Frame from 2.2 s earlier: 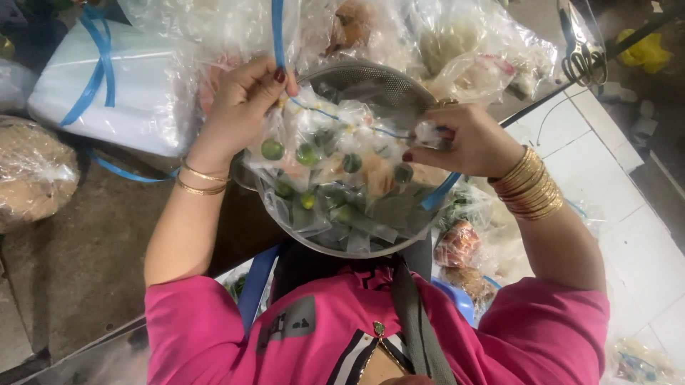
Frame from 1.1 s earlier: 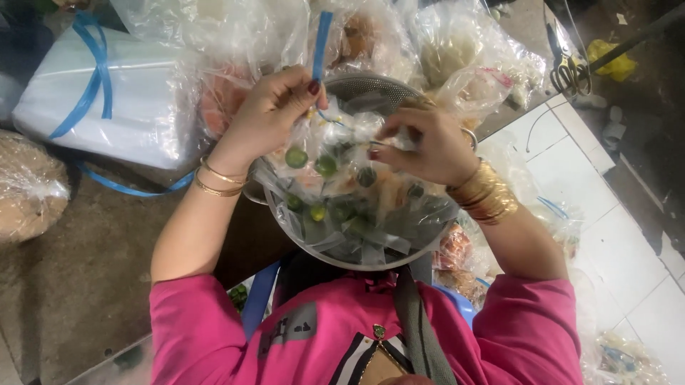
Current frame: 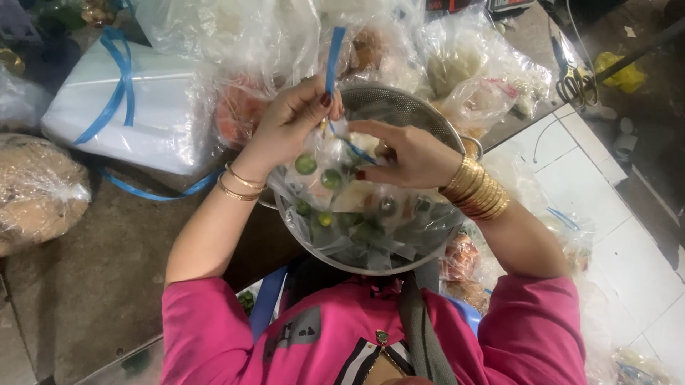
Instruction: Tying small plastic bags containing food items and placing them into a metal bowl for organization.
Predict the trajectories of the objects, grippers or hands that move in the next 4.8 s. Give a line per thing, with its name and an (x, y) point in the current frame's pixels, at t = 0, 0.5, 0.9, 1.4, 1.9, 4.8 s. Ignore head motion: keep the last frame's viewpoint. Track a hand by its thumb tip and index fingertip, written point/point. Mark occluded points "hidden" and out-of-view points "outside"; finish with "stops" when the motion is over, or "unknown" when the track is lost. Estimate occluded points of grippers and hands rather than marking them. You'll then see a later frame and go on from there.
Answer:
bunch of small food bags on a blue ribbon: (353, 178) (356, 175) (358, 178) (357, 180) (362, 180) (365, 150)
left hand: (331, 99)/(334, 116) (330, 94)/(334, 111) (332, 99)/(338, 114) (338, 109)/(336, 120) (344, 90)/(357, 104) unknown
right hand: (369, 176)/(358, 134) (392, 164)/(383, 138) (380, 171)/(388, 156) (365, 175)/(374, 161) (394, 161)/(387, 150) (618, 17)/(625, 8)

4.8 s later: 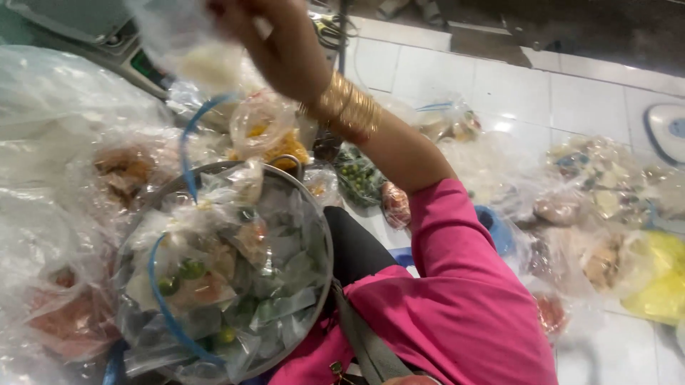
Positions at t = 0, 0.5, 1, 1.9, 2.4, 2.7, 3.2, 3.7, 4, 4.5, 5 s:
small clear bag of mixed ingredients: (190, 45) outside outside outside outside outside outside outside outside outside outside
small brown seasoning packet: hidden hidden hidden (126, 169) (51, 189) (9, 250) (115, 174) hidden hidden hidden hidden
small orange-red seasoning packet: hidden hidden hidden hidden hidden hidden hidden hidden hidden (5, 293) (155, 347)
right hand: (225, 26)/(219, 16) outside outside (132, 171)/(136, 165) (30, 185)/(32, 179) (8, 232)/outside (123, 167)/(125, 169) (43, 246)/(49, 250) (49, 268)/(58, 267) (17, 279)/(15, 272) (168, 325)/(149, 326)

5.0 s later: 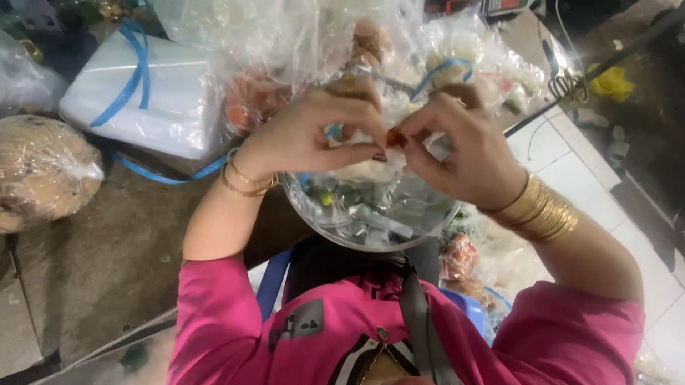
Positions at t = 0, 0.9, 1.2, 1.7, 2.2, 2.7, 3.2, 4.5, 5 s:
small clear bag of mixed ingredients: (375, 166) (393, 160) (387, 165) (390, 181) (403, 177) (412, 173) (428, 167) (485, 246) (431, 165)
small orange-red seasoning packet: (396, 138) (391, 171) (386, 176) hidden hidden hidden hidden hidden hidden
small green lime: hidden hidden hidden (413, 196) (414, 186) (424, 173) (439, 170) (431, 214) (434, 161)
left hand: (380, 161)/(381, 150) (388, 138)/(386, 116) (396, 136)/(390, 131) (406, 173)/(415, 155) (413, 151)/(417, 145) (423, 155)/(426, 146) (431, 144)/(434, 145) (495, 190)/(505, 188) (462, 132)/(460, 129)
right hand: (415, 133)/(418, 120) (431, 186)/(446, 169) (415, 218)/(412, 209) (415, 162)/(422, 152) (428, 159)/(435, 152) (480, 106)/(476, 104) (461, 97)/(463, 100) (442, 165)/(439, 152) (470, 146)/(456, 138)

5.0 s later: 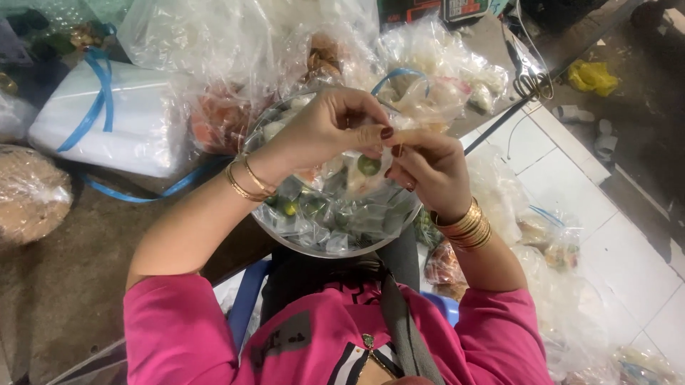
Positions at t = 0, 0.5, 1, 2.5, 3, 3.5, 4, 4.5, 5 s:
bunch of small food bags on a blue ribbon: (316, 160) (316, 160) (316, 160) (290, 158) (293, 146) (320, 139) (332, 152) (341, 154) (327, 157)
small clear bag of mixed ingredients: (366, 169) (377, 168) (373, 178) (289, 180) (306, 153) (325, 148) hidden hidden hidden
small green lime: (368, 165) (377, 165) (369, 181) (299, 168) (305, 145) (328, 145) hidden hidden hidden
thin rubber band: (399, 151) (418, 140) hidden hidden hidden hidden hidden hidden hidden
left hand: (384, 136)/(387, 133) (381, 140)/(381, 137) (391, 159)/(392, 144) (282, 150)/(279, 145) (287, 126)/(282, 120) (347, 94)/(352, 93) (344, 81)/(348, 86) (348, 72)/(355, 82) (344, 67)/(351, 74)
right hand: (405, 149)/(391, 141) (446, 168)/(450, 157) (413, 156)/(397, 150) (308, 126)/(287, 116) (315, 102)/(305, 99) (396, 51)/(384, 40) (339, 120)/(345, 113) (375, 88)/(380, 101) (356, 104)/(357, 101)

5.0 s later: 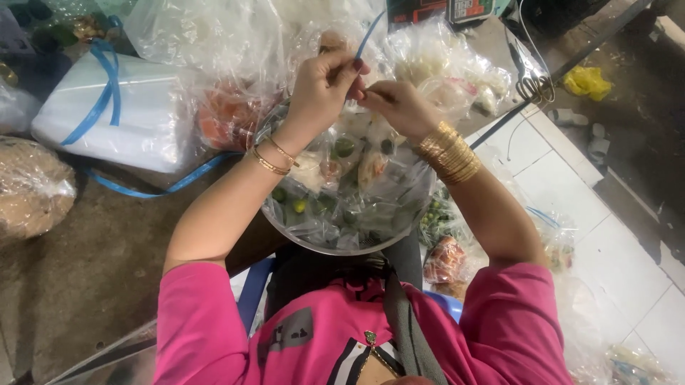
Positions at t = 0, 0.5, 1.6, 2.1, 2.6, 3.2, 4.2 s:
bunch of small food bags on a blue ribbon: (348, 153) (346, 153) (341, 150) (338, 144) (361, 146) (385, 161) (359, 144)
left hand: (360, 64)/(366, 72) (375, 81)/(381, 82) (313, 86)/(317, 106) (276, 68)/(285, 89) (378, 6)/(381, 34) (363, 58)/(375, 73) (369, 53)/(378, 47)
right hand: (368, 102)/(368, 99) (389, 70)/(383, 60) (410, 83)/(406, 81) (433, 77)/(432, 79) (419, 25)/(426, 26) (370, 84)/(372, 59) (380, 57)/(367, 44)

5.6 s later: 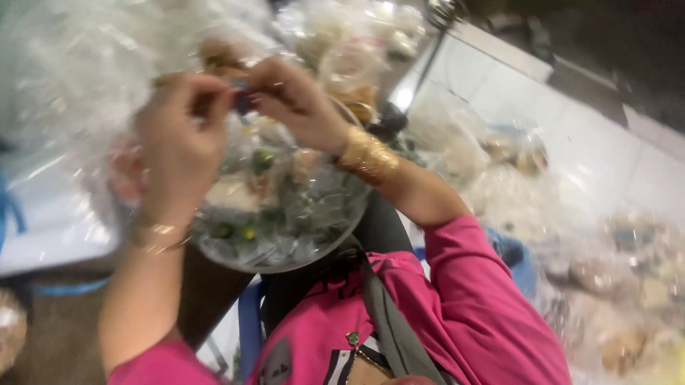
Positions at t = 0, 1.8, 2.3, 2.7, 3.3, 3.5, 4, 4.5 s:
bunch of small food bags on a blue ribbon: (262, 166) hidden outside hidden hidden hidden hidden hidden
small clear bag of pale powder: hidden hidden hidden hidden hidden hidden outside (254, 115)
left hand: (229, 91)/(221, 91) (376, 182)/(368, 180) (370, 184)/(361, 187) (251, 165)/(247, 174) (58, 131)/(65, 145) (22, 113)/(30, 128) outside (172, 106)/(145, 77)

